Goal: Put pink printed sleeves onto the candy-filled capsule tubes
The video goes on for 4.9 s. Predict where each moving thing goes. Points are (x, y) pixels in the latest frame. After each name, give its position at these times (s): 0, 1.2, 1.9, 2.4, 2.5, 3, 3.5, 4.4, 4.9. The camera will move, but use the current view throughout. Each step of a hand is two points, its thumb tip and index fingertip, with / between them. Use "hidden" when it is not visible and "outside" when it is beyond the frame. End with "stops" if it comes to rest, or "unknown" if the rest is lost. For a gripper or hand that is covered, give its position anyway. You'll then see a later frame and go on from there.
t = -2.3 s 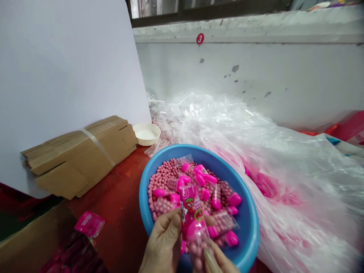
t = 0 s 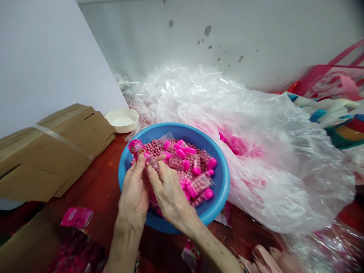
pink printed sleeve: (138, 149) (157, 174) (160, 171) (164, 172) (165, 173) (171, 168) (158, 170) (161, 172) (163, 174)
candy-filled capsule tube with pink cap: (150, 162) (177, 189) (176, 179) (182, 185) (184, 187) (178, 191) (172, 187) (174, 195) (175, 193)
left hand: (146, 154)/(153, 153) (164, 182)/(163, 172) (157, 172)/(151, 165) (179, 181)/(174, 175) (182, 184)/(177, 176) (176, 178)/(176, 178) (168, 175)/(172, 175) (168, 176)/(173, 177) (172, 180)/(183, 177)
right hand: (155, 183)/(148, 168) (176, 189)/(168, 174) (178, 182)/(171, 166) (178, 189)/(174, 190) (178, 190)/(176, 193) (180, 204)/(175, 190) (172, 192)/(166, 190) (172, 204)/(166, 196) (171, 200)/(164, 188)

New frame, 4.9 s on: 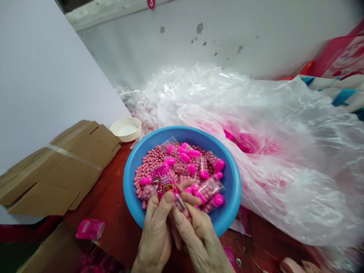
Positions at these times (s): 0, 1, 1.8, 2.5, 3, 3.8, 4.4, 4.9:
pink printed sleeve: (164, 183) (162, 203) (164, 209) (170, 193) (164, 180) (163, 176) (168, 179) (167, 177)
candy-filled capsule tube with pink cap: (178, 202) (180, 222) (182, 222) (189, 211) (181, 202) (177, 197) (178, 199) (179, 204)
left hand: (173, 189)/(185, 184) (164, 213)/(170, 199) (162, 213)/(170, 211) (182, 205)/(179, 198) (171, 197)/(168, 194) (167, 186)/(169, 187) (183, 190)/(189, 195) (164, 192)/(170, 192)
right hand: (174, 211)/(168, 198) (190, 209)/(175, 198) (190, 207)/(174, 199) (192, 208)/(182, 212) (178, 211)/(179, 190) (176, 204)/(169, 200) (179, 205)/(171, 193) (185, 200)/(175, 213)

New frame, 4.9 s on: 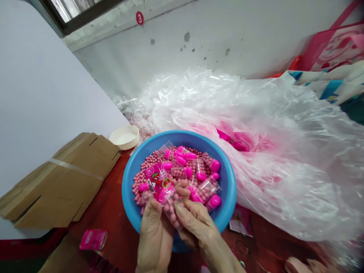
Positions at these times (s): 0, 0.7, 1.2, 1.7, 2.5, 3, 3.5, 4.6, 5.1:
pink printed sleeve: (159, 181) (164, 174) (165, 173) (167, 172) (162, 182) (154, 192) (151, 193) (143, 197) (148, 200)
candy-filled capsule tube with pink cap: (171, 207) (174, 198) (173, 197) (174, 198) (170, 205) (164, 212) (163, 212) (159, 217) (161, 219)
left hand: (155, 196)/(163, 196) (167, 199)/(160, 189) (161, 198)/(166, 190) (162, 196)/(171, 199) (155, 195)/(158, 192) (166, 200)/(172, 199) (164, 200)/(171, 193) (152, 197)/(163, 192) (158, 204)/(169, 201)
right hand: (175, 202)/(168, 216) (182, 192)/(176, 210) (177, 192)/(173, 212) (176, 195)/(177, 214) (171, 206)/(165, 215) (162, 221)/(159, 201) (161, 220)/(160, 203) unknown

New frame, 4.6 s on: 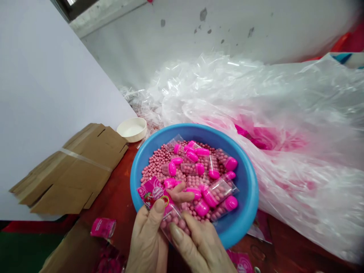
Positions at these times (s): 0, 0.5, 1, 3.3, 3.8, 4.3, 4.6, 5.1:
pink printed sleeve: (154, 195) (159, 197) (151, 206) (172, 202) (189, 194) (189, 191) (186, 193) (178, 201)
candy-filled capsule tube with pink cap: (172, 218) (173, 220) (166, 227) (173, 226) (184, 223) (184, 218) (182, 217) (186, 230)
left hand: (164, 195)/(176, 190) (170, 204)/(183, 202) (162, 217)/(174, 209) (188, 229)/(187, 207) unknown

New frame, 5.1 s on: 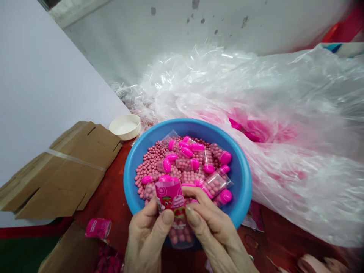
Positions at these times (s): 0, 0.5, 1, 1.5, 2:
pink printed sleeve: (171, 199) (169, 188) (173, 194) (173, 196) (168, 221)
candy-filled capsule tube with pink cap: (180, 228) (180, 212) (182, 211) (183, 213) (177, 227)
left hand: (171, 206)/(172, 200) (172, 193)/(174, 198) (178, 201)/(180, 206) (181, 208)/(182, 203) (191, 238)/(183, 218)
right hand: (185, 217)/(175, 216) (179, 228)/(176, 213) (183, 226)/(179, 210) (185, 227)/(181, 212) (185, 244)/(174, 214)

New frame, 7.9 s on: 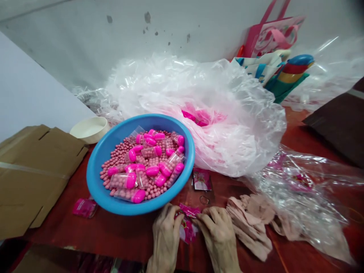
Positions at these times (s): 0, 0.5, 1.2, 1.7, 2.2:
pink printed sleeve: (190, 212) (200, 214) (169, 202) (143, 185) (146, 177)
left hand: (179, 214)/(183, 214) (199, 211)/(206, 217) (163, 204)/(157, 196) (124, 173)/(122, 171) (122, 161)/(121, 162)
right hand: (197, 215)/(195, 218) (206, 220)/(207, 205) (175, 209)/(169, 203) (165, 160)/(160, 155) (167, 165)/(169, 162)

